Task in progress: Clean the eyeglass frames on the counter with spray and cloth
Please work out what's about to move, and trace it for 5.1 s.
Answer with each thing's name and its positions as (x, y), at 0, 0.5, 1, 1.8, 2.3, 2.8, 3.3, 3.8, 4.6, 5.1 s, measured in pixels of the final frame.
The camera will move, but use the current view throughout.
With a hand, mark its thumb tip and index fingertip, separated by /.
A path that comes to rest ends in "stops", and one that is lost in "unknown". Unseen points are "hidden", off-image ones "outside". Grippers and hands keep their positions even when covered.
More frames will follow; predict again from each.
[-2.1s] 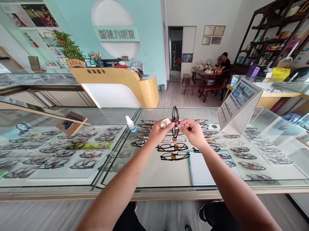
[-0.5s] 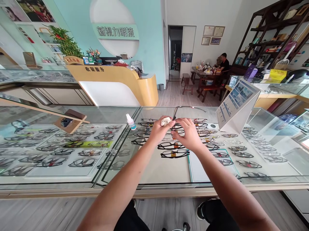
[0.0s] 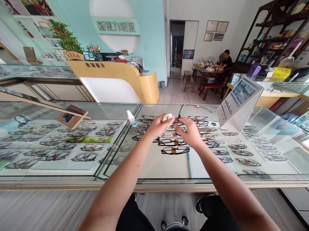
black-framed eyeglasses: (178, 119) (180, 119) (181, 120) (182, 119) (182, 117) (181, 118) (177, 120) (176, 120) (183, 116) (184, 116)
beige cleaning cloth: (168, 117) (151, 123) (146, 128) stops
small white spray bottle: (132, 119) (132, 119) (131, 117) (128, 115) (159, 112) (163, 117) (164, 121) (165, 121) (132, 111) (126, 118)
left hand: (175, 117)/(174, 118) (151, 119)/(150, 118) (146, 115)/(142, 111) (143, 116)/(135, 111) (163, 112)/(155, 100) (161, 108)/(168, 112) (164, 109)/(166, 122) (167, 113)/(169, 123) (139, 110)/(136, 107) (135, 118)/(130, 115)
right hand: (175, 125)/(175, 123) (177, 123)/(177, 121) (177, 124)/(177, 123) (179, 122)/(177, 122) (180, 120)/(177, 120) (179, 120)/(176, 123) (177, 123)/(173, 128) (177, 123)/(171, 128) (184, 116)/(177, 118) (184, 117)/(177, 120)

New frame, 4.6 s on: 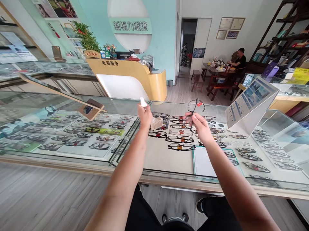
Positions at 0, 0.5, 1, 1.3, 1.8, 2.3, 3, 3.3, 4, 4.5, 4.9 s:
black-framed eyeglasses: (191, 114) (192, 114) (192, 114) (192, 113) (191, 114) (190, 114) (189, 115) (188, 116) (193, 114) (183, 121) (183, 121)
beige cleaning cloth: (157, 123) (157, 123) (157, 123) (157, 123) (156, 123) (161, 115) (179, 122) (180, 122) (179, 117) (182, 113) (182, 115)
small white spray bottle: (144, 106) (138, 113) stops
left hand: (148, 106)/(146, 104) (144, 114)/(140, 111) (140, 112)/(128, 106) (150, 111)/(149, 111) (154, 120)/(151, 120) (160, 111)/(158, 111) (183, 120)/(182, 116) (184, 119)/(182, 118) (177, 111)/(171, 117) (178, 111)/(172, 117) (181, 115)/(173, 116)
right hand: (192, 114)/(184, 116) (192, 115)/(185, 117) (192, 115)/(185, 118) (191, 115)/(185, 117) (192, 115)/(185, 117) (190, 116)/(184, 119) (191, 117)/(183, 118) (189, 117)/(182, 120) (193, 114)/(188, 121) (183, 122)/(178, 128) (183, 122)/(177, 129)

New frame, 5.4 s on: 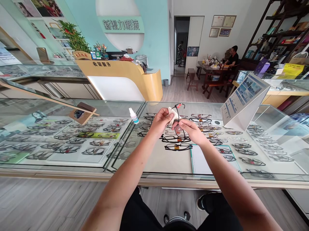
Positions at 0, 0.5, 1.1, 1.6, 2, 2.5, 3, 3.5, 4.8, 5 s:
left hand: (174, 114)/(169, 115) (176, 116)/(177, 110) (178, 120)/(176, 116) (177, 116)/(175, 119) (172, 113)/(172, 117) (173, 116)/(175, 116) (180, 123)/(177, 118) (178, 120)/(176, 117) (173, 117)/(173, 117) (178, 123)/(177, 113)

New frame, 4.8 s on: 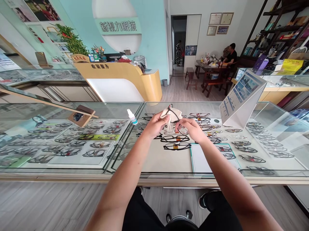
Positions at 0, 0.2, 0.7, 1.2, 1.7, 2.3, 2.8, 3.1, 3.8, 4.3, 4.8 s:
black-framed eyeglasses: (177, 120) (177, 121) (175, 121) (174, 121) (175, 121) (176, 120) (177, 120) (177, 121) (187, 113) stops
beige cleaning cloth: (171, 117) (172, 115) (170, 116) (169, 117) (169, 118) (171, 115) (172, 116) (172, 116) (164, 113) (174, 123) (179, 124)
left hand: (171, 117)/(171, 117) (176, 122)/(175, 113) (178, 120)/(173, 115) (167, 110)/(168, 117) (171, 114)/(172, 115) (178, 121)/(174, 114) unknown
right hand: (178, 121)/(177, 130) (178, 121)/(177, 131) (175, 123)/(175, 133) (173, 123)/(172, 134) (175, 123)/(174, 133) (176, 122)/(175, 132) (178, 122)/(176, 132) (177, 122)/(176, 133) (188, 112)/(183, 122) (187, 113)/(181, 119) (186, 114)/(179, 118)

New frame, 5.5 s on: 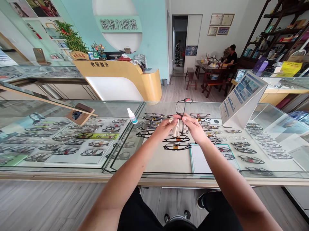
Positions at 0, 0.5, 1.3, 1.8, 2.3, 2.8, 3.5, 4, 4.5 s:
left hand: (178, 119)/(182, 122) (180, 121)/(180, 123) (185, 130)/(185, 124) (186, 128)/(185, 123) (181, 120)/(181, 122) (184, 126)/(187, 123) (184, 122)/(183, 122) (182, 120)/(186, 121) (186, 130)/(188, 122)

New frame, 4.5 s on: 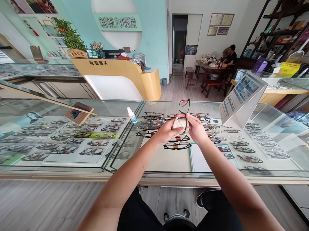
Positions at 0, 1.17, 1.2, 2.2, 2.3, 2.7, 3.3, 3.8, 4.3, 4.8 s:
black-framed eyeglasses: (184, 114) (183, 114) (183, 114) (194, 109) (193, 108) (186, 114) (183, 121) (184, 121) (185, 72) (181, 66)
beige cleaning cloth: (180, 124) (178, 123) (178, 123) (174, 118) (169, 115) (161, 117) (167, 121) (168, 122) (155, 89) (150, 83)
left hand: (186, 129)/(188, 122) (187, 127)/(186, 124) (187, 126)/(186, 124) (176, 114)/(177, 114) (173, 113)/(174, 110) (169, 112)/(167, 121) (181, 125)/(173, 109) (182, 125)/(174, 109) (179, 83)/(151, 60) (176, 77)/(146, 50)
right hand: (185, 112)/(177, 119) (184, 114)/(175, 118) (184, 115)/(175, 118) (195, 108)/(187, 110) (196, 108)/(187, 110) (188, 112)/(183, 122) (184, 120)/(184, 132) (187, 115)/(185, 127) (204, 93)/(223, 65) (199, 82)/(215, 51)

